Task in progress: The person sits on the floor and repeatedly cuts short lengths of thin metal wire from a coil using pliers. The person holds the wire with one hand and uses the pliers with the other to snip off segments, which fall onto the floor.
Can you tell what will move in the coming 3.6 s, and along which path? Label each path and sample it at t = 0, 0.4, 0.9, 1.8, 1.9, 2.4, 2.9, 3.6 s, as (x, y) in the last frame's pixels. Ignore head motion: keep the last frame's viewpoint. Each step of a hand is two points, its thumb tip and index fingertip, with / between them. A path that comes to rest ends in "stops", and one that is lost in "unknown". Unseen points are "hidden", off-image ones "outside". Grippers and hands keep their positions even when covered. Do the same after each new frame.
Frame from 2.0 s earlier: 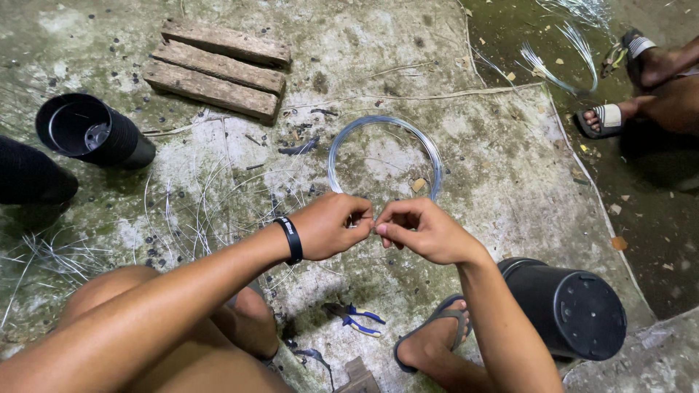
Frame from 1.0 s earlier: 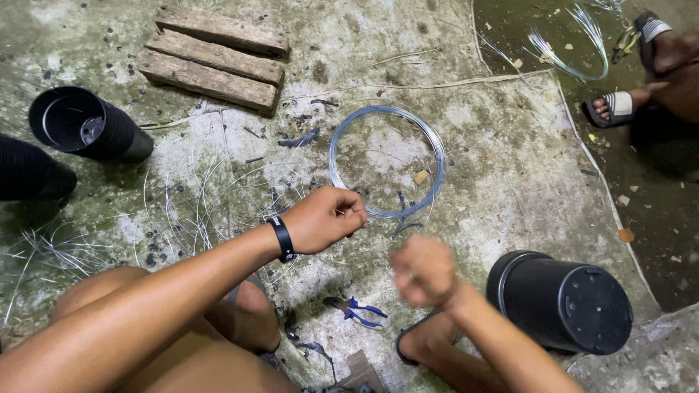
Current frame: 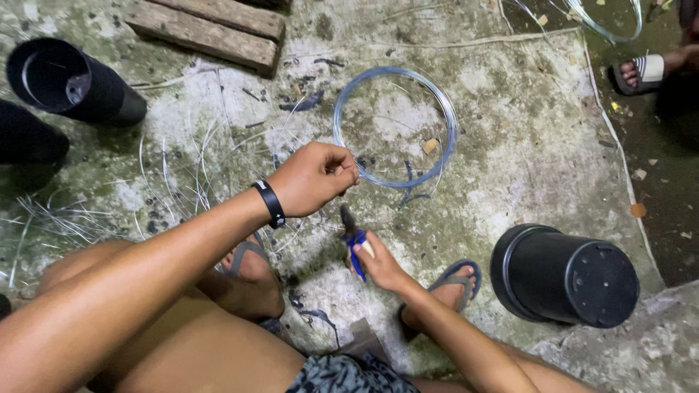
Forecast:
blue-handled pliers: (353, 238) (374, 201) (380, 194) (384, 192) (384, 192) (387, 191) (433, 175) (468, 160)
thin metal wire strands: (357, 175) (359, 169) (363, 170) (368, 172) (368, 172) (371, 171) (363, 178) (327, 175)
left hand: (354, 177)/(346, 185) (355, 169)/(345, 178) (361, 169)/(350, 178) (363, 171)/(354, 178) (363, 171)/(354, 178) (367, 171)/(359, 180) (360, 177)/(357, 189) (321, 172)/(321, 183)
right hand: (354, 248)/(353, 246) (376, 219)/(364, 202) (380, 213)/(370, 195) (381, 208)/(375, 198) (380, 208)/(375, 198) (381, 203)/(377, 200) (429, 185)/(414, 177) (480, 167)/(458, 160)

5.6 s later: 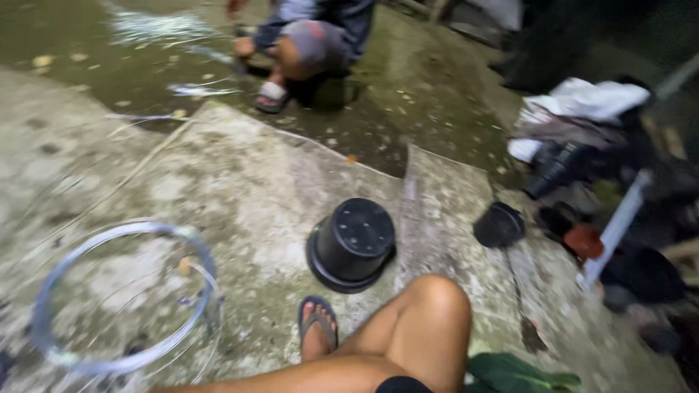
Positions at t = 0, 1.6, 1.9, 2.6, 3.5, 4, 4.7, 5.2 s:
thin metal wire strands: hidden hidden hidden hidden outside (51, 351) outside outside

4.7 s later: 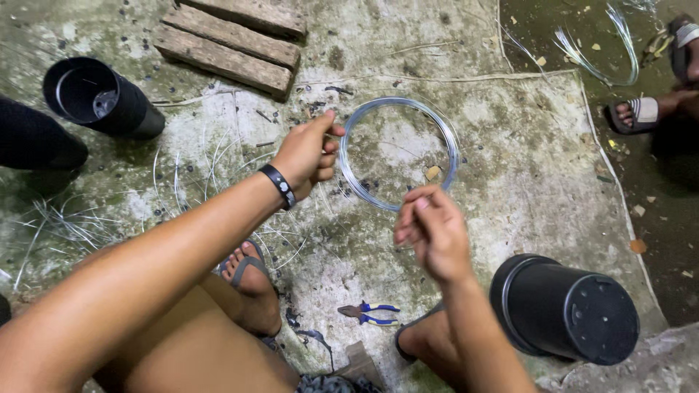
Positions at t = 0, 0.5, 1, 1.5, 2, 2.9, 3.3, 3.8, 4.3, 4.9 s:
thin metal wire strands: (355, 147) (312, 183) (327, 175) (332, 173) (373, 176) (361, 170) (366, 167) (362, 168) (365, 166) (366, 163)
left hand: (328, 112)/(339, 134) (299, 95)/(313, 125) (315, 112)/(328, 143) (318, 108)/(338, 136) (366, 166)/(374, 165) (353, 145)/(357, 143) (361, 151)/(355, 130) (355, 143)/(345, 123) (358, 143)/(348, 122) (359, 142)/(352, 120)
right hand: (419, 204)/(409, 203) (340, 255)/(335, 253) (333, 224)/(348, 210) (348, 215)/(346, 215) (380, 195)/(376, 194) (376, 219)/(373, 213) (378, 215)/(373, 211) (374, 217)/(368, 214) (381, 210)/(374, 209) (380, 206)/(373, 205)

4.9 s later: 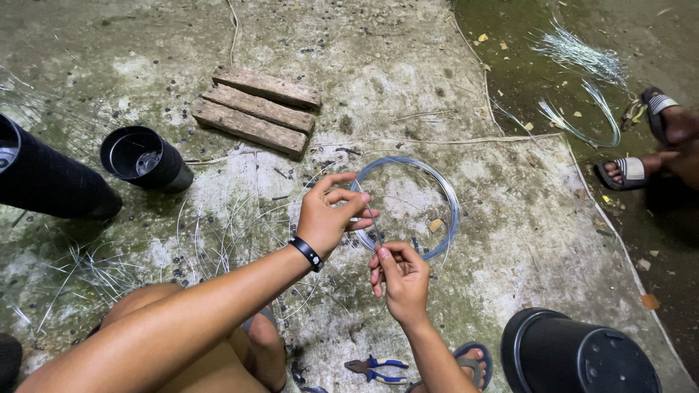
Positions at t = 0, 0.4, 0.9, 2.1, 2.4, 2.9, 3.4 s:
left hand: (363, 196)/(356, 179) (357, 189)/(358, 189) (358, 192)/(353, 179) (366, 206)/(361, 182) (373, 220)/(372, 211) (377, 228)/(376, 223) (361, 204)/(362, 201)

